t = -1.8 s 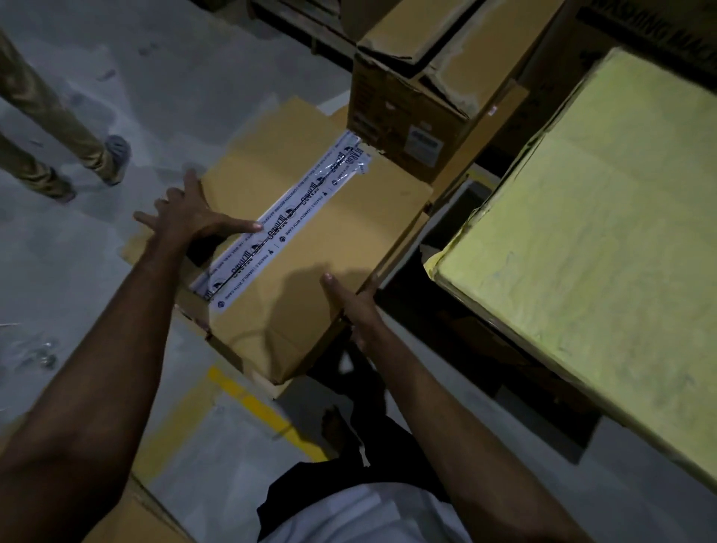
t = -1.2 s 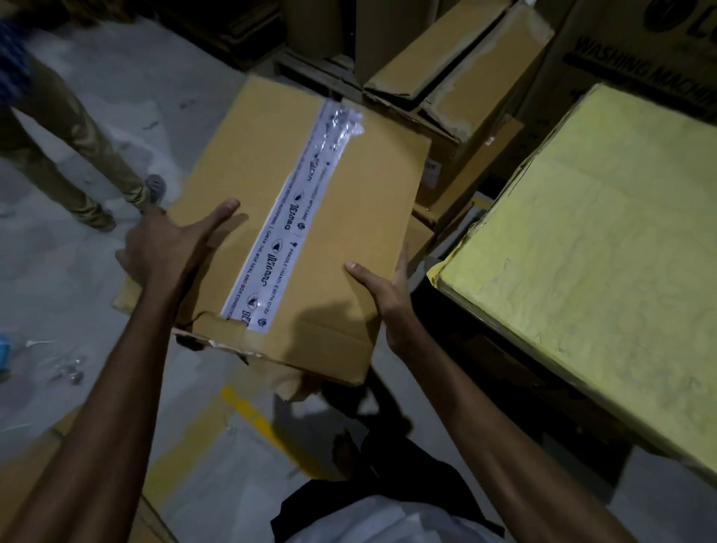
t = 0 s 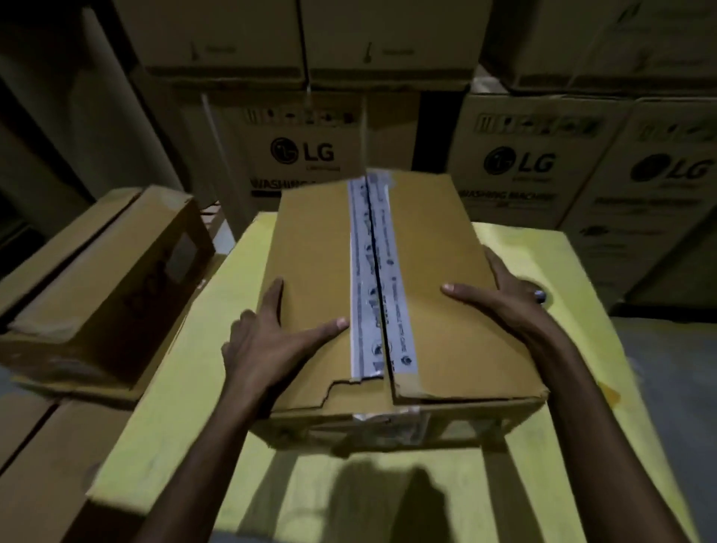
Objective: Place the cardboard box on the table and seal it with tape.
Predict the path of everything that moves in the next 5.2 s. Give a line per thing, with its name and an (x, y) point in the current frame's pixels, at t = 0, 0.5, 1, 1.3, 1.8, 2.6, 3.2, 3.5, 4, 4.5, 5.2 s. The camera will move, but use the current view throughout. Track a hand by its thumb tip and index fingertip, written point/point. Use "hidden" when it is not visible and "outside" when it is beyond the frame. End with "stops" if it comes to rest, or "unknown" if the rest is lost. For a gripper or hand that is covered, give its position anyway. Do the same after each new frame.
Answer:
cardboard box with white printed tape: (387, 308) (393, 342) (374, 336) (376, 327) (376, 327) (376, 327) (376, 327) (376, 327) (376, 327) (385, 315) (380, 314)
red tape dispenser with clear tape roll: (538, 294) (538, 294) (538, 294) (501, 290) (512, 300) (381, 191) (351, 210) (364, 215) (375, 180) (358, 185) (356, 195)
left hand: (344, 316)/(278, 275) (363, 348)/(302, 302) (355, 305)/(333, 262) (396, 317)/(398, 277) (395, 312)/(398, 277) (333, 183)/(361, 209) (336, 254)/(344, 252) (346, 257)/(350, 254) (351, 197)/(358, 201) (362, 209)/(359, 213) (365, 204)/(361, 208)
right hand: (448, 285)/(470, 242) (441, 332)/(483, 274) (415, 328)/(463, 276) (495, 297)/(516, 295) (513, 321)/(514, 330) (385, 250)/(404, 253) (353, 268)/(374, 261) (362, 266)/(391, 260) (370, 237)/(399, 232) (361, 239)/(385, 234) (363, 253)/(387, 239)

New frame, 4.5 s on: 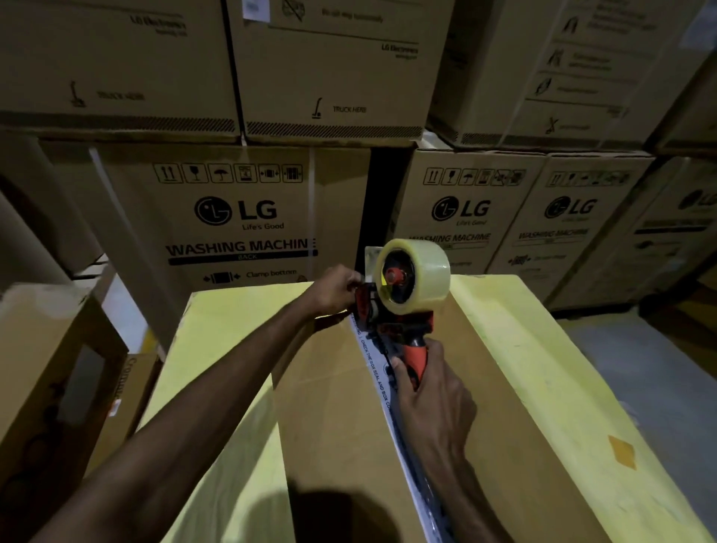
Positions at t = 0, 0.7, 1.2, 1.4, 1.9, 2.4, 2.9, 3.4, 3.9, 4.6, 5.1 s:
cardboard box with white printed tape: (403, 420) (396, 418) (395, 417) (394, 419) (397, 419) (397, 427) (413, 445) (414, 447) (408, 450) (403, 456) (405, 456)
red tape dispenser with clear tape roll: (403, 305) (398, 315) (395, 315) (389, 315) (389, 316) (390, 316) (409, 351) (419, 384) (424, 414) (451, 480) outside
left hand: (362, 300)/(361, 306) (362, 292)/(359, 297) (358, 296)/(355, 301) (344, 303)/(349, 307) (357, 306)/(357, 298) (370, 306)/(340, 327) (363, 306)/(344, 324) (383, 336)/(361, 322) (385, 331)/(360, 310) (400, 424)/(410, 394) (405, 396)/(416, 363)
right hand: (396, 358)/(421, 345) (400, 375)/(422, 349) (394, 380)/(419, 355) (390, 382)/(414, 355) (389, 386)/(412, 358) (397, 383)/(418, 354) (419, 429)/(437, 391) (430, 474)/(447, 433) (459, 490)/(468, 469) (485, 529)/(473, 443) outside/(513, 521)

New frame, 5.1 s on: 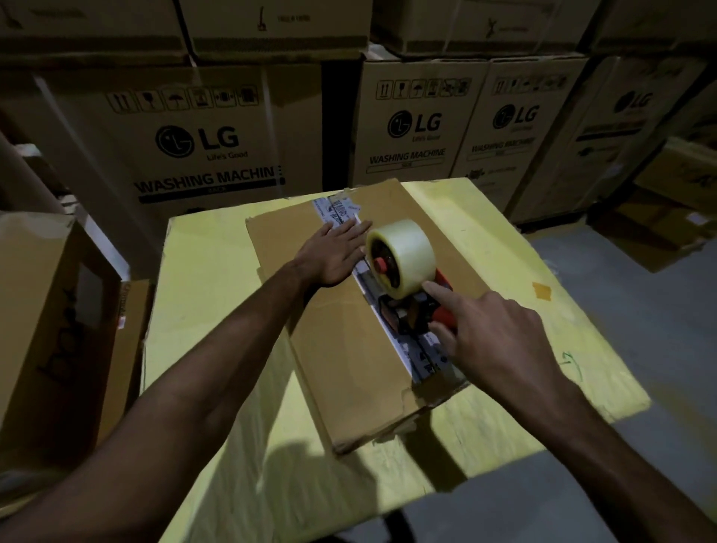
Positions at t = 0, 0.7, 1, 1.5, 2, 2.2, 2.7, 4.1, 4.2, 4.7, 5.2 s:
cardboard box with white printed tape: (372, 305) (369, 308) (370, 307) (374, 297) (382, 303) (381, 300) (385, 297) (366, 275) (364, 266) (348, 246) (348, 246)
red tape dispenser with clear tape roll: (406, 280) (426, 316) (443, 340) (475, 394) (496, 417) (522, 455) (478, 456) (509, 469) (499, 457) (449, 419) (428, 406)
left hand: (363, 245)/(371, 225) (401, 305)/(405, 284) (406, 295)/(410, 263) (421, 355)/(435, 310) (433, 424)/(449, 358) (430, 421)/(451, 351) (446, 417)/(466, 367) (372, 411)/(398, 371) (357, 397)/(380, 356) (342, 354)/(353, 358) (368, 420)/(381, 424)
right hand: (427, 312)/(426, 261) (456, 336)/(445, 293) (467, 370)/(461, 313) (503, 492)/(497, 416) (547, 506)/(538, 441) outside/(561, 479) (486, 520)/(484, 490) (489, 509)/(516, 491) (477, 498)/(503, 481) (436, 481)/(463, 443) (443, 490)/(466, 438)

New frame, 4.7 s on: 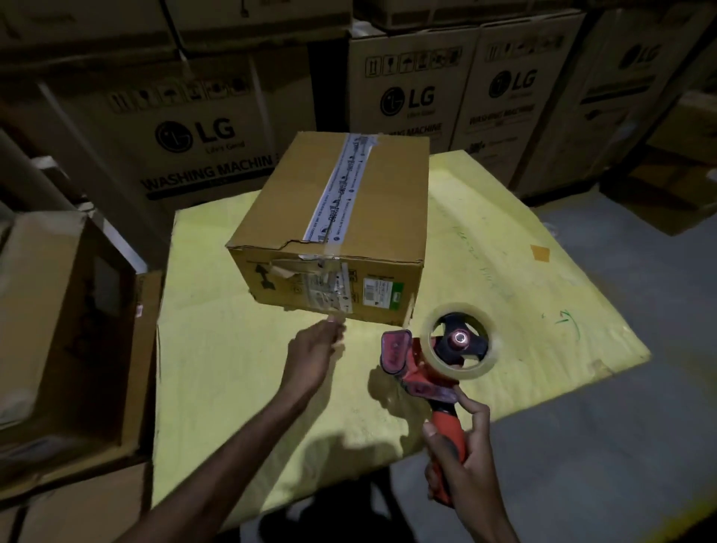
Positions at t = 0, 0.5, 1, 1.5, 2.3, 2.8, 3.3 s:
red tape dispenser with clear tape roll: (437, 367) (413, 353) (394, 312) (288, 218) (309, 185) (316, 200) (323, 207)
left hand: (335, 315)/(347, 320) (361, 371)/(373, 375) (337, 372)/(348, 346) (251, 260)/(253, 244) (209, 228)/(201, 213) (226, 243)/(221, 232) (234, 267)/(231, 271)
right hand: (425, 421)/(452, 389) (426, 424)/(445, 374) (409, 385)/(424, 330) (309, 258)/(303, 212) (345, 221)/(330, 175) (357, 231)/(339, 190) (369, 242)/(343, 197)

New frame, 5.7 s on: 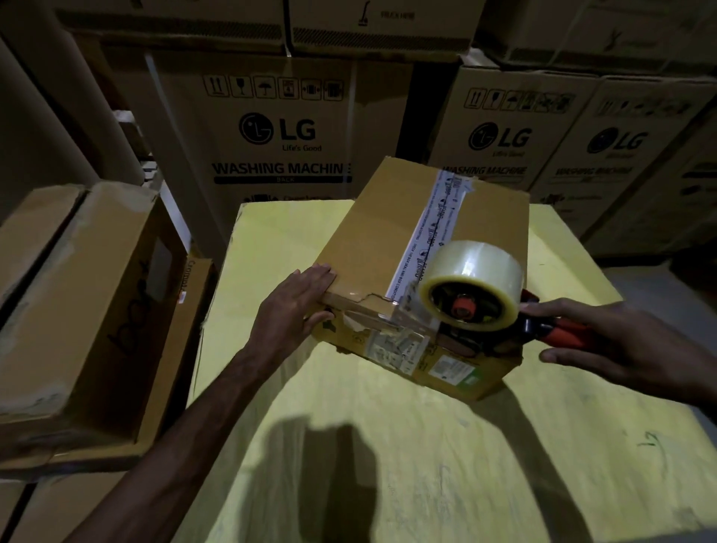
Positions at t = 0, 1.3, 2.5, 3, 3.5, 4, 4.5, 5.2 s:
cardboard box with white printed tape: (423, 274) (441, 266) (455, 262) (456, 260) (455, 256) (474, 264) (440, 270) (434, 268)
red tape dispenser with clear tape roll: (479, 305) (559, 364) (606, 434) (588, 438) (532, 430) (545, 445) (548, 453) (548, 453)
left hand: (329, 313)/(327, 268) (432, 366)/(427, 309) (474, 378)/(483, 341) (471, 380)/(483, 340) (466, 377)/(482, 345) (476, 386)/(446, 315) (289, 294)/(301, 282) (327, 315)/(302, 293)
right hand: (548, 361)/(519, 307) (644, 465)/(590, 386) (661, 474)/(637, 450) (653, 475)/(629, 451) (547, 493)/(560, 467) (564, 480)/(571, 482) (495, 394)/(515, 370) (442, 369)/(484, 372)

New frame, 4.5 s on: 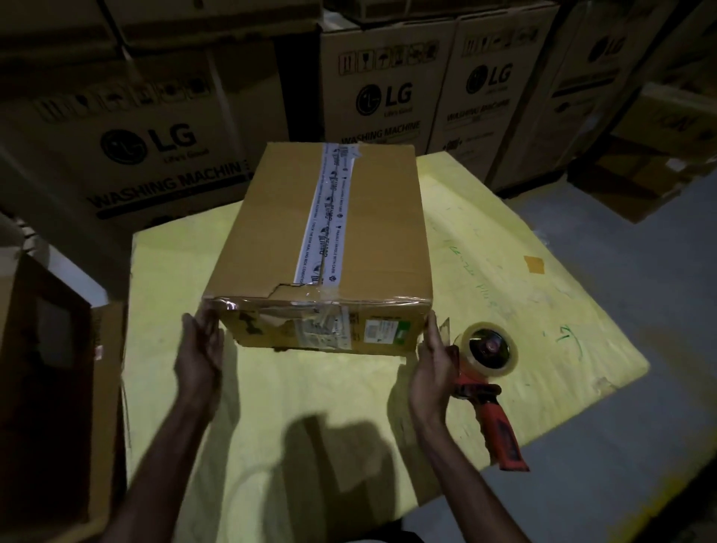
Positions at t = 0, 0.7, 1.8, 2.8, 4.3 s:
cardboard box with white printed tape: (327, 244) (325, 243) (324, 242) (320, 241) (283, 235)
left hand: (195, 314)/(207, 297) (240, 323)/(211, 308) (233, 310)/(247, 273) (306, 303)/(300, 296) (208, 259)/(186, 233)
right hand: (423, 341)/(435, 314) (369, 336)/(408, 326) (399, 313)/(381, 281) (322, 303)/(330, 288) (210, 364)/(250, 297)

